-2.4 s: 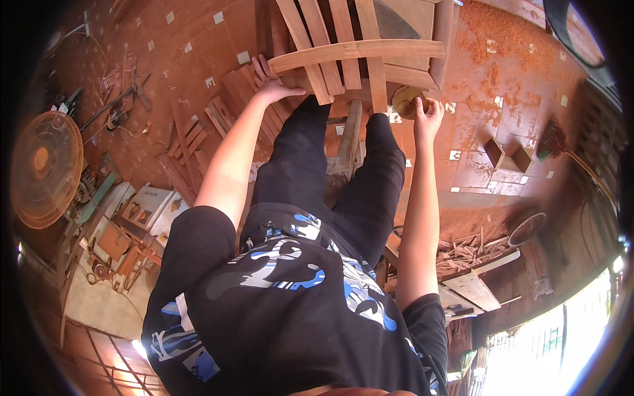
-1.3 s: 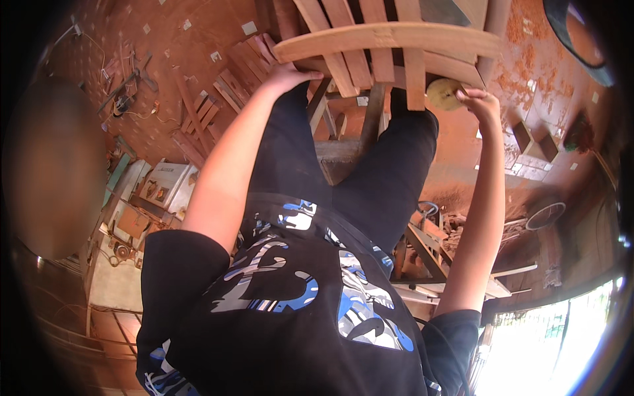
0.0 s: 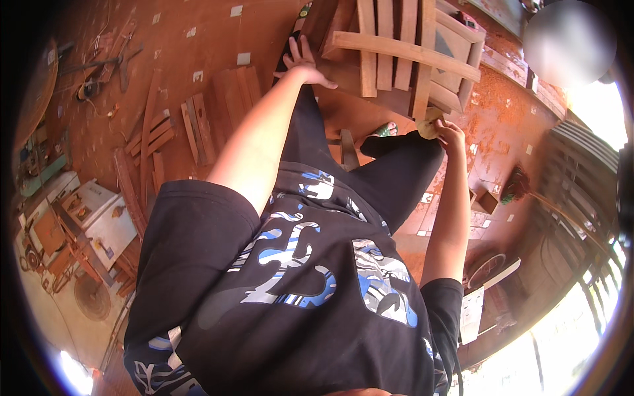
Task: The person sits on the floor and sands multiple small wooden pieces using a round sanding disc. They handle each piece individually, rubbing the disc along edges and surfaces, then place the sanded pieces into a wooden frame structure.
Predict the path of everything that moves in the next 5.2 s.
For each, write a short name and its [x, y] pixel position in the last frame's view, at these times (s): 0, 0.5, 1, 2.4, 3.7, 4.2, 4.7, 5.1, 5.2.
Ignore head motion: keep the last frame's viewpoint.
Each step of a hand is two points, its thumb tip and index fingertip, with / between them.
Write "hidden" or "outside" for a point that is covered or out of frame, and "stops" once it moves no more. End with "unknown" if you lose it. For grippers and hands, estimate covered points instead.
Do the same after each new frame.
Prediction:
round yellow sanding disc: [429, 124] [431, 118] [439, 67] [415, 50] hidden hidden hidden [395, 63] [382, 59]
curved wooden slat: [408, 51] [408, 51] [408, 51] [408, 51] [413, 35] [379, 59] [387, 66] [392, 57] [389, 59]
left hand: [335, 87]/[301, 38] [336, 83]/[300, 35] [336, 81]/[303, 33] [337, 83]/[308, 35] [334, 85]/[306, 33] [335, 84]/[308, 33] [305, 43]/[291, 33] [323, 51]/[322, 60] [322, 50]/[323, 59]
right hand: [435, 118]/[438, 120] [437, 117]/[442, 120] [463, 73]/[470, 74] [408, 55]/[424, 49] [440, 48]/[454, 42] [403, 65]/[407, 47] [369, 61]/[383, 46] [348, 57]/[359, 39] [375, 56]/[392, 39]

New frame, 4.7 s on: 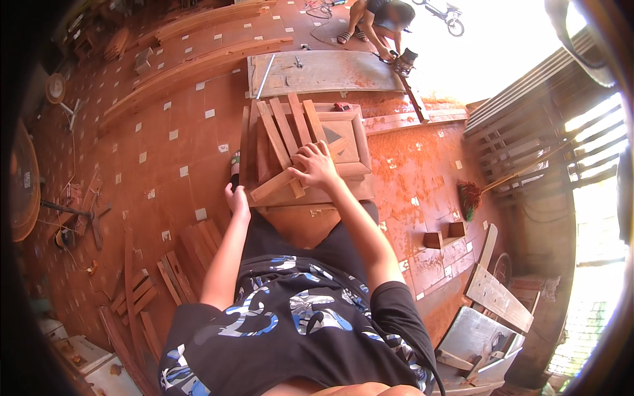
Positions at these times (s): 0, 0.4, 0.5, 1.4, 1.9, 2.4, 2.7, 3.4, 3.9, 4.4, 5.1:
round yellow sanding disc: hidden [304, 165] [296, 168] [307, 164] [314, 161] hidden hidden hidden hidden hidden [339, 168]
left hand: [243, 181]/[231, 178] [257, 181]/[259, 189] [255, 180]/[259, 187] [251, 179]/[261, 182] [251, 181]/[263, 184] [252, 182]/[261, 184] [250, 182]/[261, 183] [248, 181]/[260, 185] [250, 177]/[261, 183] [256, 178]/[263, 188] [257, 184]/[260, 182]
right hand: [288, 173]/[293, 158] [274, 176]/[275, 161] [290, 167]/[296, 150] [271, 187]/[278, 164] [297, 170]/[306, 150] [293, 175]/[296, 159] [270, 198]/[269, 174] [270, 197]/[265, 176] [308, 174]/[311, 154] [308, 177]/[313, 158] [331, 169]/[341, 156]

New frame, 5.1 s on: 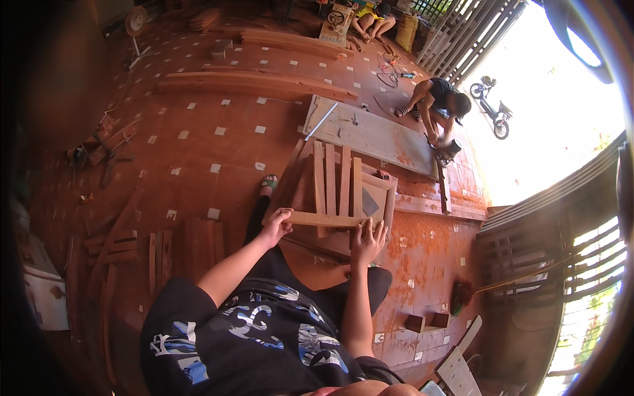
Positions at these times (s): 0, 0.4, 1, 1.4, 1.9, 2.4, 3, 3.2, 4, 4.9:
round yellow sanding disc: [365, 228] [301, 221] [354, 223] [344, 222] [345, 219] [323, 218] [329, 219] [350, 220] [305, 223] [352, 220]
left hand: [288, 211]/[291, 211] [287, 211]/[291, 214] [282, 207]/[294, 217] [284, 208]/[294, 219] [282, 208]/[292, 219] [281, 207]/[291, 218] [281, 206]/[289, 217] [279, 205]/[288, 214] [276, 204]/[286, 214] [282, 205]/[290, 214]
right hand: [357, 226]/[370, 218] [290, 233]/[292, 217] [317, 225]/[320, 212] [330, 224]/[341, 212] [329, 222]/[336, 210] [310, 228]/[317, 212] [315, 226]/[322, 212] [335, 224]/[345, 213] [291, 234]/[299, 218] [338, 221]/[354, 214]

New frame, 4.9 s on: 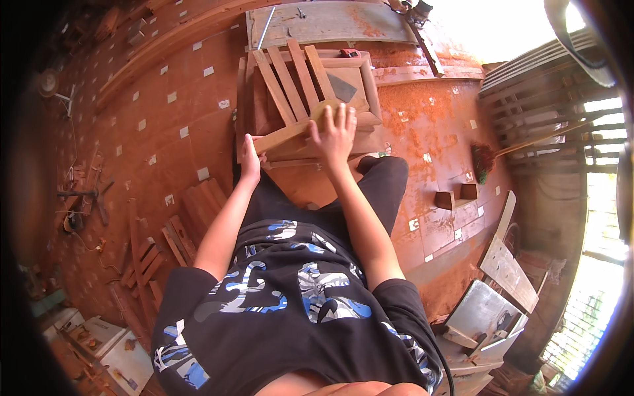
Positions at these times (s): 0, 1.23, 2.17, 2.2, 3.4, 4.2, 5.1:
round yellow sanding disc: [327, 114] [330, 114] [283, 139] [278, 145] [271, 142] [285, 130] [323, 114]
right hand: [311, 122]/[326, 107] [318, 130]/[323, 111] [289, 160]/[279, 145] [287, 161]/[276, 147] [283, 155]/[279, 141] [298, 143]/[289, 135] [326, 132]/[321, 119]

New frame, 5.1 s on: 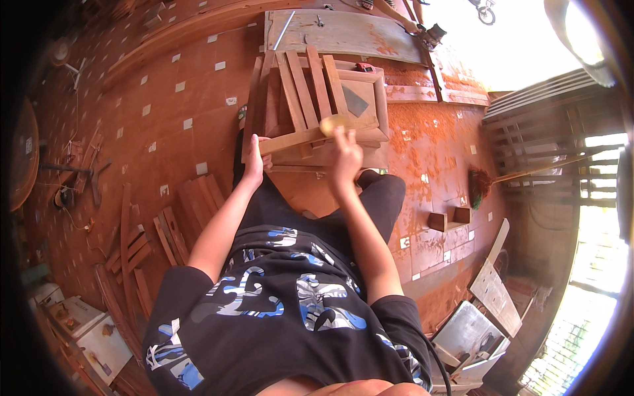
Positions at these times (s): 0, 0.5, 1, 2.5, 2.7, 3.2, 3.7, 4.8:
round yellow sanding disc: [335, 126] [358, 120] [337, 120] [388, 141] [385, 140] [386, 142] [391, 143] [382, 140]
curved wooden slat: [316, 134] [318, 134] [319, 132] [230, 95] [230, 119] [227, 130] [231, 127] [287, 115]
left hand: [253, 135]/[268, 142] [258, 134]/[270, 142] [258, 134]/[270, 141] [238, 114]/[245, 125] [228, 127]/[228, 143] [231, 141]/[231, 152] [230, 146]/[222, 151] [272, 151]/[259, 147]
right hand: [335, 144]/[332, 130] [357, 137]/[355, 126] [345, 137]/[339, 124] [385, 147]/[389, 140] [384, 146]/[388, 139] [385, 146]/[391, 140] [388, 148]/[392, 143] [377, 144]/[382, 136]

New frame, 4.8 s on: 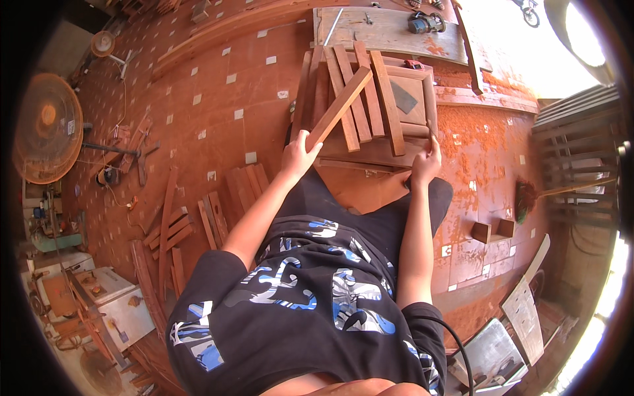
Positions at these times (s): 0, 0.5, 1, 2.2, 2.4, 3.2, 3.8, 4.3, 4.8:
round yellow sanding disc: [431, 140] [438, 123] [388, 115] [417, 133] stops
curved wooden slat: [337, 109] [356, 131] [354, 132] [318, 130] [330, 122] [338, 133] stops
curved wooden slat: [388, 101] [388, 101] [388, 101] [388, 101] [392, 101] [395, 98] [378, 95] [372, 94] [404, 93]
left hand: [320, 144]/[308, 139] [328, 157]/[318, 148] [327, 158]/[316, 147] [311, 150]/[316, 157] [321, 152]/[324, 156] [324, 154]/[331, 160] [308, 144]/[328, 160] [307, 142]/[329, 158] [319, 149]/[327, 154]
right hand: [426, 144]/[432, 136] [427, 138]/[435, 121] [383, 134]/[379, 120] [404, 135]/[413, 135] [399, 139]/[404, 148] [400, 133]/[391, 141] [400, 144]/[388, 152] [390, 143]/[383, 150] [400, 138]/[401, 147]

